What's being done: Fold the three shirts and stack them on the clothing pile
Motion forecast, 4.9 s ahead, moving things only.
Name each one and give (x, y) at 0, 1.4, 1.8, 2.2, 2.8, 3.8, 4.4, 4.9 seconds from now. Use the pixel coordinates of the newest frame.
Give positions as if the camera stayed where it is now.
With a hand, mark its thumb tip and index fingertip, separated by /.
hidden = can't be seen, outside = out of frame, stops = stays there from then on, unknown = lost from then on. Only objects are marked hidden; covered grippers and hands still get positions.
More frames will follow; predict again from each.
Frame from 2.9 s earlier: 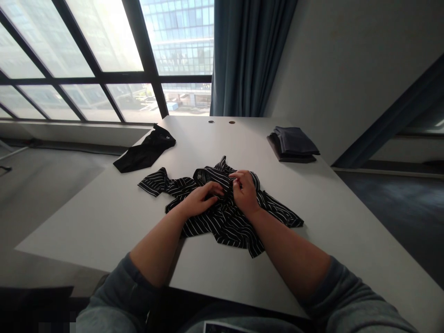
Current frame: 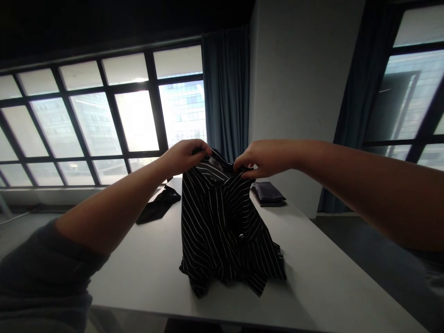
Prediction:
black shirt with white stripes: (223, 225) (230, 215) (230, 215) (222, 217) (224, 237) (227, 245) (223, 244) (222, 240)
left hand: (208, 155)/(211, 156) (189, 158)/(188, 152) (172, 165)/(170, 171) (170, 161)/(171, 160) (197, 186)/(198, 184) (213, 197)/(212, 197) (214, 202)/(214, 198) (187, 226)/(183, 223)
right hand: (243, 180)/(234, 177) (243, 133)/(248, 117) (267, 148)/(269, 141) (254, 138)/(256, 129) (233, 180)/(232, 176) (228, 201)/(229, 198) (229, 200)/(229, 198) (283, 231)/(284, 227)

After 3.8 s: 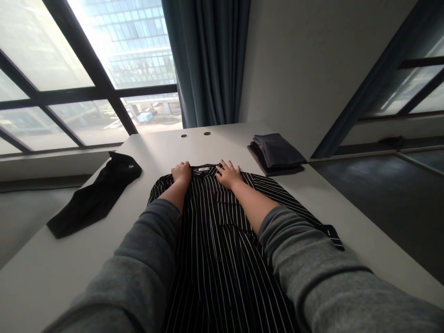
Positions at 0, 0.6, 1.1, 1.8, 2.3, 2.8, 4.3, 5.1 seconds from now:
black shirt with white stripes: (216, 236) (211, 238) (208, 250) (207, 263) (207, 246) (208, 256) (214, 313) outside
left hand: (190, 168)/(189, 167) (193, 179)/(192, 170) (145, 237)/(140, 227) (96, 235)/(101, 231) unknown
right hand: (215, 173)/(216, 166) (217, 172)/(216, 167) (304, 223)/(303, 213) (343, 209)/(322, 196) (357, 233)/(337, 229) (319, 220)/(312, 206) outside outside

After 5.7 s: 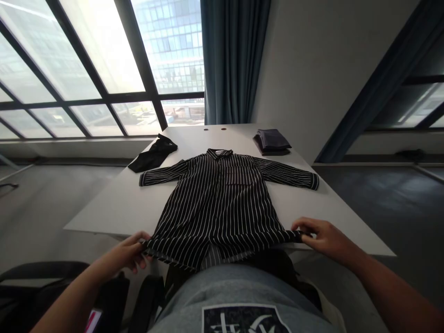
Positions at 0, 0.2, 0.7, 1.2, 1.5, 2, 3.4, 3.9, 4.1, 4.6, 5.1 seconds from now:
black shirt with white stripes: (219, 199) (219, 202) (220, 201) (220, 199) (221, 195) (221, 196) (216, 191) (213, 188) (213, 189) (211, 188) (214, 191)
left hand: (153, 246)/(151, 245) (146, 255)/(148, 250) (190, 176)/(189, 176) (195, 166)/(190, 165) (196, 161)/(191, 158) (196, 157)/(192, 155) (148, 168)/(148, 170) (142, 165)/(142, 166) (142, 166)/(142, 166) (167, 165)/(168, 163) (172, 170)/(172, 167)
right hand: (299, 238)/(290, 235) (297, 242)/(287, 238) (251, 177)/(249, 174) (243, 165)/(244, 161) (244, 161)/(246, 157) (244, 159)/(246, 155) (200, 153)/(199, 151) (201, 146)/(202, 146) (200, 146)/(201, 147) (194, 150)/(197, 151) (194, 154)/(195, 151)

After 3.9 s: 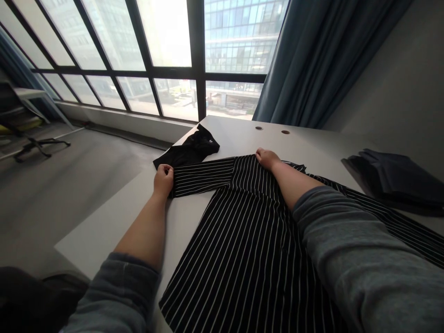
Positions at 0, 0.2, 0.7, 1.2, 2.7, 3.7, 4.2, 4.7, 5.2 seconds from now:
black shirt with white stripes: (267, 233) (266, 233) (266, 234) (267, 237) (291, 264) (294, 287) (290, 276) stops
left hand: (171, 169)/(171, 169) (171, 170)/(171, 169) (205, 180)/(206, 175) (209, 187)/(209, 178) (207, 292)/(213, 262) outside/(182, 320) outside/(147, 330) outside outside
right hand: (255, 155)/(256, 155) (253, 154)/(253, 155) (244, 159)/(247, 160) (243, 164)/(243, 158) (352, 285)/(336, 252) outside/(360, 315) outside outside outside

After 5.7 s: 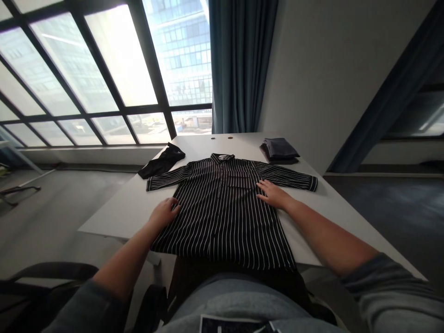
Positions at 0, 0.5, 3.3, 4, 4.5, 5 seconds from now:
black shirt with white stripes: (222, 202) (220, 202) (219, 204) (224, 207) (221, 209) (220, 212)
left hand: (179, 206)/(178, 204) (173, 189)/(172, 184) (188, 151)/(186, 152) (225, 174)/(219, 176) (206, 173)/(201, 171) (195, 169)/(190, 168)

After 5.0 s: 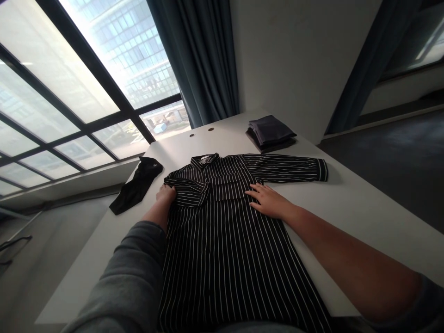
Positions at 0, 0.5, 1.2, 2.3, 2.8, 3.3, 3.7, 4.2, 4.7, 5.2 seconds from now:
left hand: (175, 185)/(170, 184) (166, 180)/(167, 180) (177, 187)/(173, 183) (166, 208)/(165, 200) (166, 211)/(160, 202) stops
right hand: (250, 203)/(245, 192) (250, 203)/(245, 192) (251, 203)/(245, 193) (281, 175)/(284, 169) (307, 167)/(316, 164) (313, 165)/(316, 161) (313, 156)/(315, 151) (292, 141)/(295, 128) (230, 138)/(226, 129) (205, 170)/(202, 165)

